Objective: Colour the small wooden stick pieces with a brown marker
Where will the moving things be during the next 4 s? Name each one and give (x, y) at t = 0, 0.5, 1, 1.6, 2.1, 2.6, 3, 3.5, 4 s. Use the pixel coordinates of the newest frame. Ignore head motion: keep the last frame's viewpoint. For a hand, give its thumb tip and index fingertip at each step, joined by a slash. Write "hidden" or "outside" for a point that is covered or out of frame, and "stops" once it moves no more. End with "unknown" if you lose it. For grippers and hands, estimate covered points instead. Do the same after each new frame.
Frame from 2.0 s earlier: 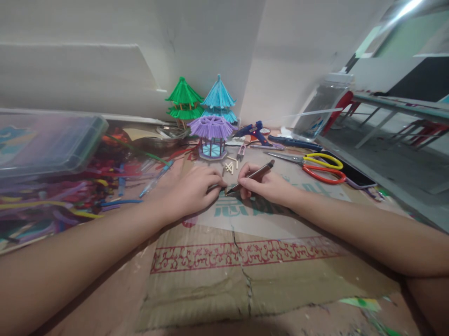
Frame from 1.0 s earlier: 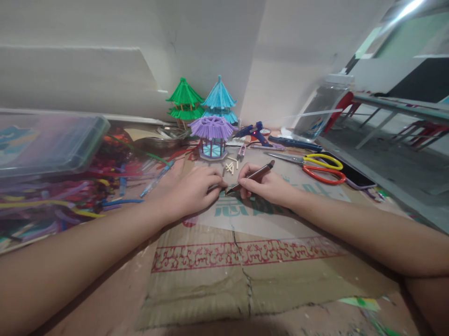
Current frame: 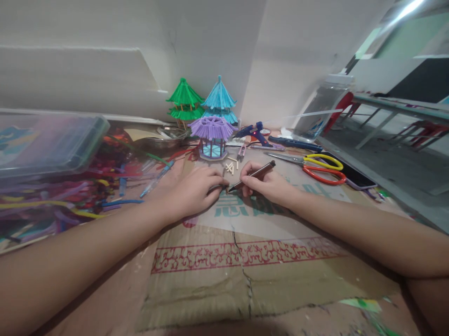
small wooden stick piece: (227, 189) (226, 187) (226, 187) (226, 187) (225, 186) (218, 181) (223, 179) (224, 178) (224, 170)
left hand: (219, 189)/(228, 186) (225, 191)/(225, 185) (225, 192)/(225, 186) (225, 192)/(224, 186) (223, 189)/(223, 183) (212, 184)/(216, 182) (214, 184)/(218, 183) (213, 183)/(222, 182) (214, 183)/(225, 177)

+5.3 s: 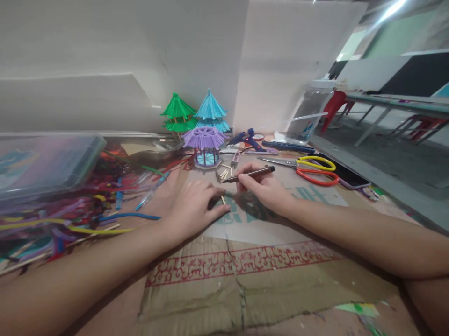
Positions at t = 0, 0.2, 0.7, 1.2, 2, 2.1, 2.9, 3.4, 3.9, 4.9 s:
brown marker: (250, 175) (249, 176) (243, 182) (242, 183) (243, 183) stops
left hand: (228, 208)/(224, 196) (222, 206)/(217, 191) (217, 207)/(215, 208) (217, 211)/(222, 210) (217, 211)/(224, 210) (217, 211)/(224, 210) (217, 212)/(224, 211) (227, 213)/(224, 191) (226, 207)/(223, 187) (225, 206)/(224, 187)
right hand: (237, 175)/(238, 178) (235, 176)/(239, 178) (229, 184)/(235, 185) (229, 185)/(233, 186) (229, 189)/(234, 188) stops

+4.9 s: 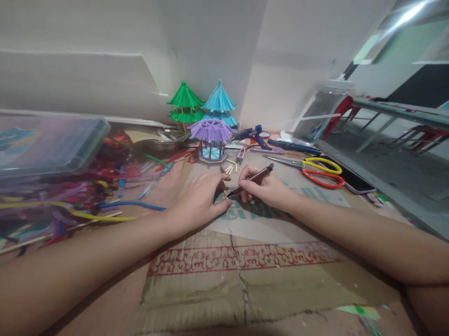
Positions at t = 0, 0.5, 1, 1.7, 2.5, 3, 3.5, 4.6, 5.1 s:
left hand: (229, 200)/(229, 182) (220, 188)/(228, 182) (220, 190)/(229, 182) (220, 190)/(229, 185) (230, 201)/(231, 184) (228, 199)/(231, 183) (228, 200)/(231, 182) (226, 207)/(224, 204) (225, 208)/(224, 204)

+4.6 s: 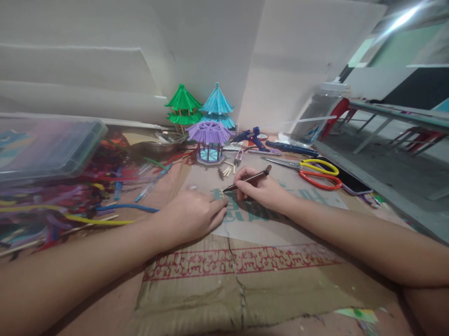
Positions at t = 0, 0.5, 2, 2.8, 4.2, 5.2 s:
right hand: (233, 184)/(236, 185) (234, 182)/(235, 183) (233, 184)/(226, 183) (235, 181)/(235, 185) stops

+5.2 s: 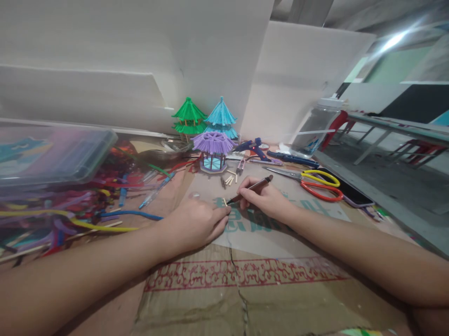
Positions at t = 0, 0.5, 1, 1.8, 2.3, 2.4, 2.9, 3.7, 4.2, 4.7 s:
left hand: (224, 218)/(226, 215) (224, 218)/(226, 213) (228, 209)/(229, 190) (227, 208)/(229, 188) (227, 208)/(229, 189) (228, 208)/(229, 190) (227, 208)/(228, 190) (227, 208)/(229, 189) (227, 208)/(230, 190) (222, 209)/(232, 191)

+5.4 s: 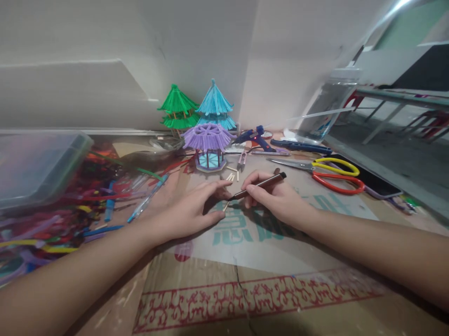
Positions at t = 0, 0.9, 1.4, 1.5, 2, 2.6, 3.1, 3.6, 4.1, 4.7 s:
brown marker: (256, 188) (258, 191) (254, 194) (254, 193) (252, 194) (252, 195) (252, 200) (253, 200) (263, 179) (251, 193)
small wooden stick piece: (225, 207) (224, 206) (225, 208) (225, 208) (225, 208) (225, 209) (225, 208) (224, 208) (224, 198) (233, 208)
left hand: (224, 213)/(233, 183) (223, 214)/(227, 188) (226, 214)/(229, 188) (226, 214)/(229, 188) (227, 215)/(229, 190) (225, 215)/(229, 189) (225, 215)/(229, 190) (224, 215)/(228, 197) (225, 207)/(227, 185) (234, 219)/(234, 192)
right hand: (242, 187)/(244, 192) (242, 196)/(249, 192) (239, 195)/(245, 195) (240, 194)/(246, 194) (239, 198)/(244, 197) (239, 201)/(245, 199) (238, 206)/(245, 204) (237, 206)/(244, 204) (246, 181)/(245, 182) (230, 216)/(245, 202)

